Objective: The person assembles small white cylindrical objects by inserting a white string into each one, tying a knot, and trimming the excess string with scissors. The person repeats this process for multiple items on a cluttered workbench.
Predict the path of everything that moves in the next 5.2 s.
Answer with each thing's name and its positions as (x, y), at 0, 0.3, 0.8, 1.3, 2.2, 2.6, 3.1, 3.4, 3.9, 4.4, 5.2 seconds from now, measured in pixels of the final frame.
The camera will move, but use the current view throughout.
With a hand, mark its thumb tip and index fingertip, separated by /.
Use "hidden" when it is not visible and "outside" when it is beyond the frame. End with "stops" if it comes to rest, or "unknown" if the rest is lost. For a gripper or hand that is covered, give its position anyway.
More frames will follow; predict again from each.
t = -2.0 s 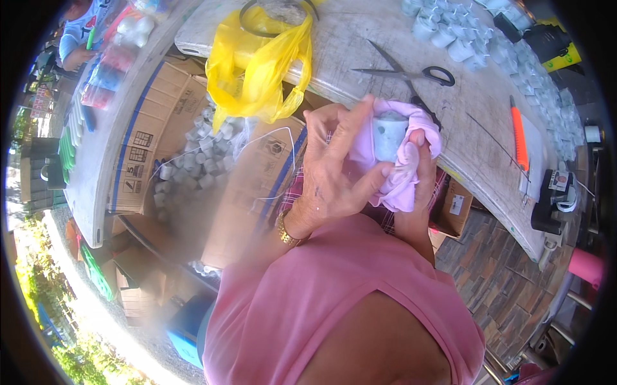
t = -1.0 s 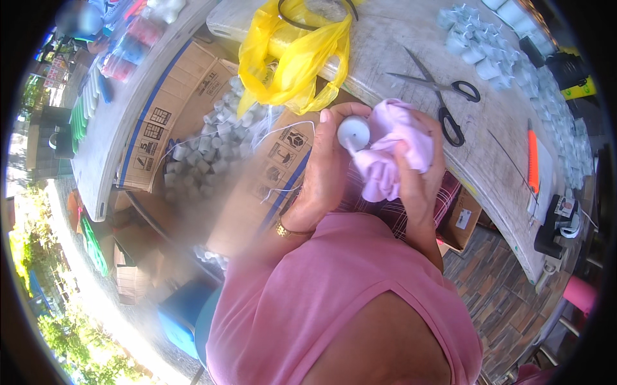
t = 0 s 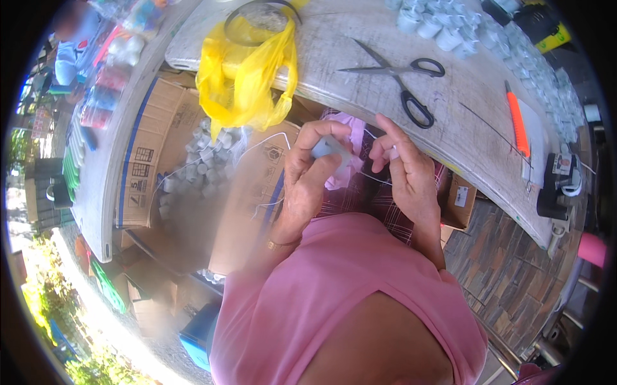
small white cylindrical candle: (331, 152) (354, 162) (357, 162) (350, 161) (378, 157) (375, 154) (373, 157) (373, 157) (372, 157) (365, 156) (357, 160)
white wick string: (374, 177) (385, 148) (398, 159) (383, 156) (409, 161) (395, 163) (392, 162) (390, 161) (389, 161) (384, 168) (390, 163)
left hand: (349, 159)/(343, 125) (384, 161)/(384, 146) (390, 164)/(386, 152) (380, 158)/(374, 154) (379, 165)/(379, 122) (383, 173)/(382, 131) (380, 171)/(379, 134) (375, 167)/(378, 134) (371, 167)/(377, 137) (360, 167)/(372, 135) (368, 183)/(365, 140)
right hand: (392, 148)/(380, 116) (390, 152)/(389, 114) (392, 156)/(400, 124) (386, 162)/(389, 151) (395, 163)/(401, 155) (401, 162)/(408, 155) (395, 162)/(401, 157) (395, 160)/(399, 155) (397, 163)/(395, 155) (393, 173)/(385, 150) (398, 166)/(397, 158)

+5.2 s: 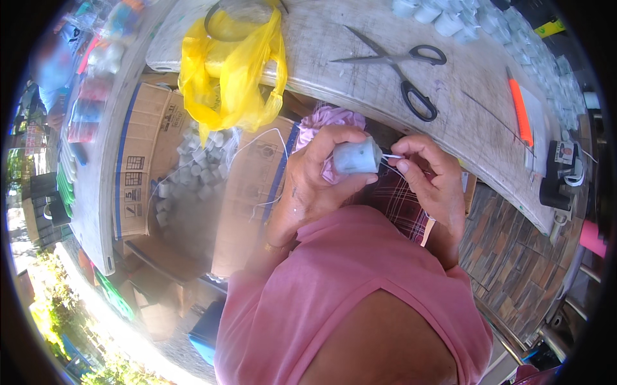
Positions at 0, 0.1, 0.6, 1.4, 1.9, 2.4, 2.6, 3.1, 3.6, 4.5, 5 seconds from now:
small white cylindrical candle: (357, 157) (361, 158) (367, 157) (361, 196) (362, 183) (367, 175) (357, 165) (356, 161) (361, 167) (362, 178) (342, 163)
white wick string: (390, 157) (393, 157) (398, 162) (375, 179) (393, 150) (399, 162) (391, 150) (392, 154) (392, 148) (396, 147) (388, 157)
left hand: (368, 181)/(364, 136) (369, 180)/(366, 136) (377, 183)/(360, 113) (370, 174)/(359, 105) (375, 155)/(385, 154) (390, 162)/(393, 158) (385, 160)/(384, 157) (385, 154)/(384, 152) (379, 151)/(383, 142) (384, 154)/(386, 149) (370, 166)/(370, 161)
right hand: (399, 160)/(398, 152) (405, 161)/(404, 153) (402, 161)/(402, 154) (378, 166)/(378, 163) (410, 136)/(414, 142) (405, 152)/(404, 157) (393, 161)/(396, 157) (394, 153)/(402, 154) (395, 152)/(402, 145) (395, 152)/(403, 147) (412, 164)/(427, 165)

